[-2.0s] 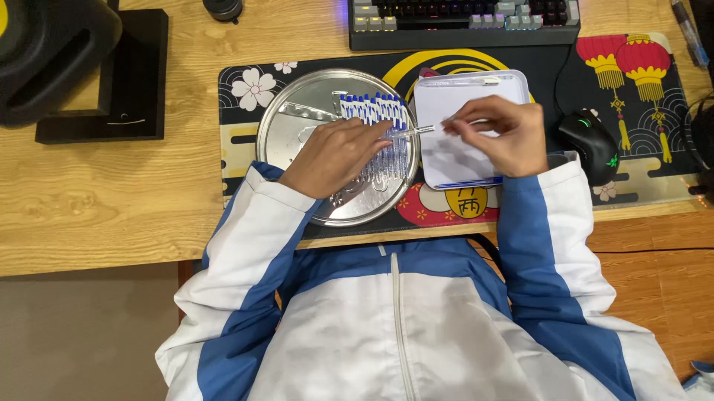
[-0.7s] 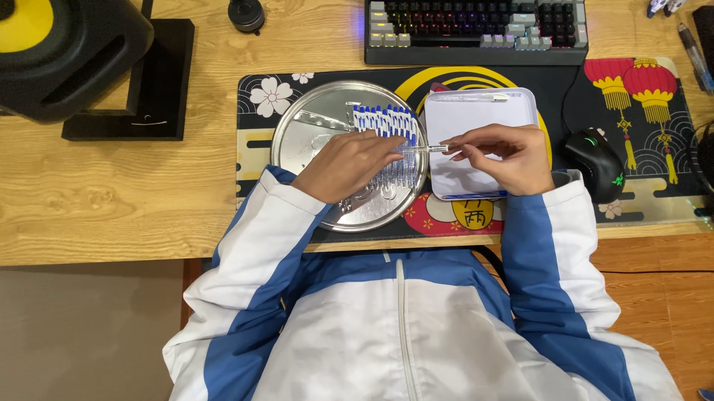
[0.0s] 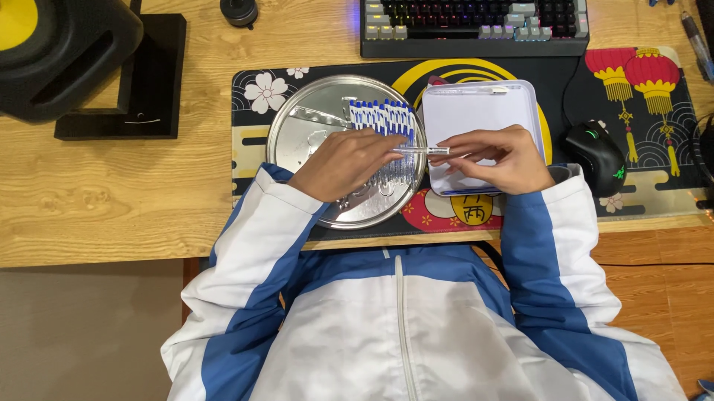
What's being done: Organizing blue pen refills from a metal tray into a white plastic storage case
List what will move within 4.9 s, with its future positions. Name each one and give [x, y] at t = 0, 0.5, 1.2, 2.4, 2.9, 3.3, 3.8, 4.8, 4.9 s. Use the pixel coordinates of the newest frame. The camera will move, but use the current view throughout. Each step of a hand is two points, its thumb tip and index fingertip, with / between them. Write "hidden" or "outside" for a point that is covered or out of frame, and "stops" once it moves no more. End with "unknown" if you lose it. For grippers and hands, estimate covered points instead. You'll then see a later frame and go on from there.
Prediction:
thin blue ink refill: [474, 192] [474, 192] hidden [474, 190] [466, 172] [503, 159] [539, 138] [486, 154] [486, 155]
left hand: [397, 156]/[408, 139] [399, 157]/[410, 141] [395, 154]/[403, 146] [392, 153]/[403, 140] [390, 149]/[399, 135] [386, 149]/[394, 137] [390, 151]/[401, 139] [394, 159]/[402, 152] [391, 159]/[402, 150]
right hand: [451, 164]/[441, 146] [447, 166]/[438, 152] [442, 196]/[440, 183] [452, 193]/[452, 184] [447, 175]/[453, 163] [496, 111]/[505, 107] [483, 138]/[474, 137] [444, 158]/[435, 154] [442, 157]/[432, 151]

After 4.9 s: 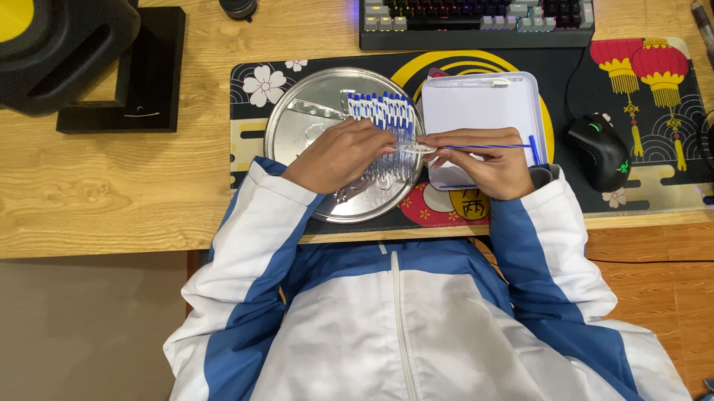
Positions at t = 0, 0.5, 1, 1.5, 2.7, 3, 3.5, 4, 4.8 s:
clear pen barrel with white clip: [400, 147] [400, 146] [392, 125] [391, 127] [389, 127] [389, 127] [392, 130] [395, 132] [393, 125]
thin blue ink refill: [482, 146] [478, 154] [438, 74] [387, 130] [386, 128] [386, 128] [391, 131] [392, 133] [393, 125]
blue pen plunger: [532, 149] [532, 149] [532, 149] hidden [524, 154] [518, 147] [447, 143] [442, 116] [441, 115]
left hand: [388, 152]/[399, 142] [388, 151]/[400, 137] [388, 139]/[395, 133] [385, 142]/[387, 132] [381, 139]/[381, 132] [381, 140]/[383, 130] [382, 140]/[389, 134] [383, 137]/[392, 130] [372, 134]/[397, 112]
right hand: [438, 149]/[428, 142] [436, 157]/[425, 135] [444, 164]/[418, 140] [487, 184]/[474, 165] [512, 182]/[499, 172] [503, 167]/[502, 156] [451, 144]/[442, 137] [449, 113]/[446, 113] [439, 115]/[425, 110]

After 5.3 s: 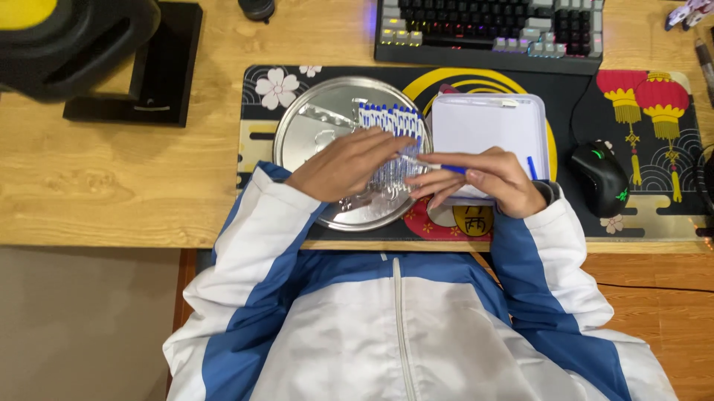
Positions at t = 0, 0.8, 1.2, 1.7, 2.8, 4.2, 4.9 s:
clear pen barrel with white clip: [411, 160] [412, 165] [412, 164] [405, 136] [419, 149] stops
clear pen barrel with white clip: [479, 102] [479, 102] [479, 102] [479, 102] [479, 102] [488, 106] [548, 77]
blue pen plunger: [453, 169] [454, 170] [454, 170] hidden [422, 114] stops
left hand: [383, 153]/[417, 142] [391, 166]/[432, 158] [394, 169]/[432, 155] [395, 156]/[415, 131] [372, 139]/[357, 112] [368, 133]/[365, 110] [364, 121]/[371, 98]
right hand: [464, 175]/[418, 159] [448, 178]/[421, 170] [423, 172]/[413, 155] [425, 177]/[434, 124] [457, 156]/[445, 154] [509, 117]/[505, 101] [566, 98]/[557, 79]

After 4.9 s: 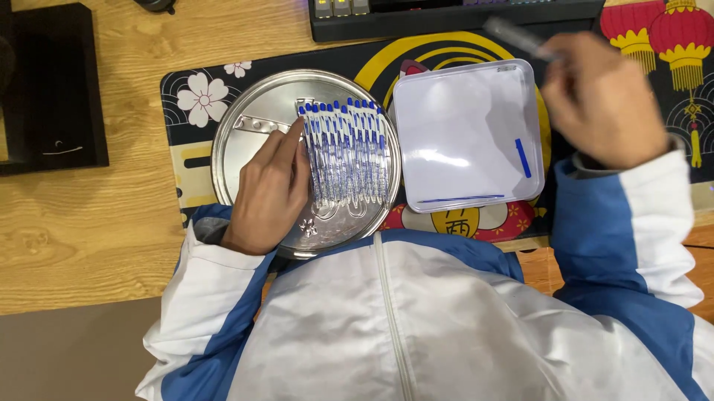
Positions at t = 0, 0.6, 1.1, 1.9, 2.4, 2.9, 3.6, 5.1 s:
clear pen barrel with white clip: [533, 47] [507, 78] [399, 159] [376, 171] [358, 141] [367, 156] [337, 176] [373, 175]
thin blue ink refill: [462, 199] [462, 199] [462, 199] [462, 199] [462, 199] [462, 199] [460, 204] [484, 189]
left hand: [301, 150]/[306, 116] [305, 157]/[307, 121] [329, 174]/[340, 142] [335, 181]/[350, 163] [314, 166]/[327, 142] [318, 170]/[335, 156] [334, 180]/[344, 167] [328, 180]/[349, 166]
right hand: [558, 73]/[545, 49] [513, 89]/[520, 75] [408, 171]/[423, 148] [397, 171]/[392, 162] [445, 124]/[444, 118] [435, 143]/[425, 133] [424, 212]/[422, 201] [443, 169]/[444, 166]

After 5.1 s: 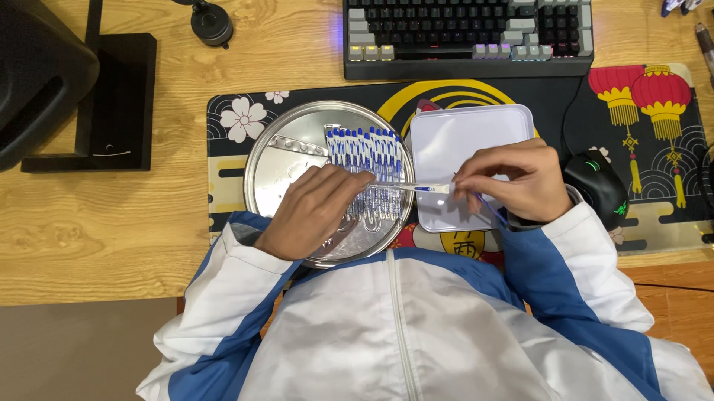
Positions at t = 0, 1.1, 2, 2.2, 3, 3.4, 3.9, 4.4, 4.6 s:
clear pen barrel with white clip: [396, 186] [397, 186] [374, 175] [366, 174] [364, 183] [371, 189] [385, 192] stops
thin blue ink refill: [491, 209] [521, 171] [486, 154] [428, 81] [414, 111] [454, 131] [490, 167] [506, 177] [504, 168]
blue pen plunger: [523, 186] [523, 186] [523, 186] [523, 186] [518, 178] [513, 177] [448, 218] [461, 199] [458, 194]
left hand: [355, 190]/[373, 179] [354, 190]/[372, 180] [360, 191]/[366, 178] [363, 197]/[369, 193] [360, 202]/[375, 201] [363, 206]/[372, 204] stops
right hand: [457, 186]/[458, 183] [469, 188]/[455, 191] [499, 210]/[485, 174] [531, 205]/[519, 173] [526, 192]/[525, 191] [519, 189]/[514, 170] [440, 208]/[419, 209] [451, 197]/[438, 198] [452, 196]/[441, 197]

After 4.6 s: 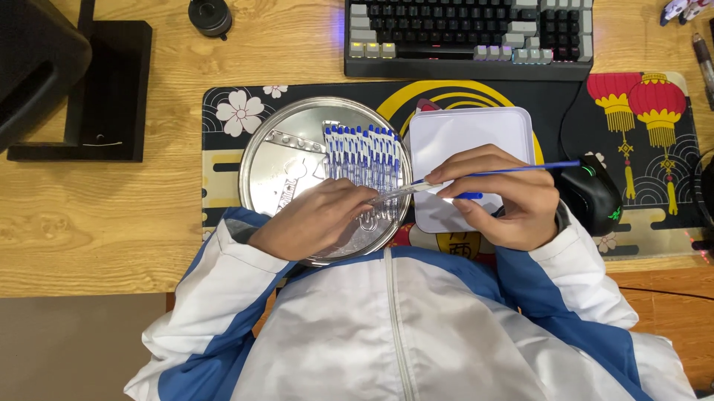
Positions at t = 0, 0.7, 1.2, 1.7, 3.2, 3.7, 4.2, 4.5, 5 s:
clear pen barrel with white clip: [386, 196] [389, 195] [388, 186] [394, 186] [386, 179] [390, 191] [401, 212] [395, 187] [393, 182]
thin blue ink refill: [508, 170] [389, 195] [388, 186] [394, 186] [386, 179] [390, 191] [401, 212] [395, 187] [393, 182]
blue pen plunger: [469, 196] [493, 191] [464, 182] [468, 178] [458, 179] [460, 198] [470, 233] [464, 189] [460, 179]
left hand: [364, 208]/[376, 203] [361, 204]/[375, 201] [355, 197]/[373, 187] [359, 192]/[374, 183] [350, 180]/[365, 168] [355, 189]/[369, 178] [364, 203]/[379, 192] [359, 192]/[371, 180] [359, 188]/[372, 175]
right hand: [454, 197]/[443, 198] [482, 192]/[474, 191] [467, 184]/[474, 180] [463, 175]/[463, 177] [447, 180]/[437, 180] [445, 201]/[432, 184] [493, 234]/[416, 215] [479, 193]/[447, 178] [477, 181]/[445, 177]

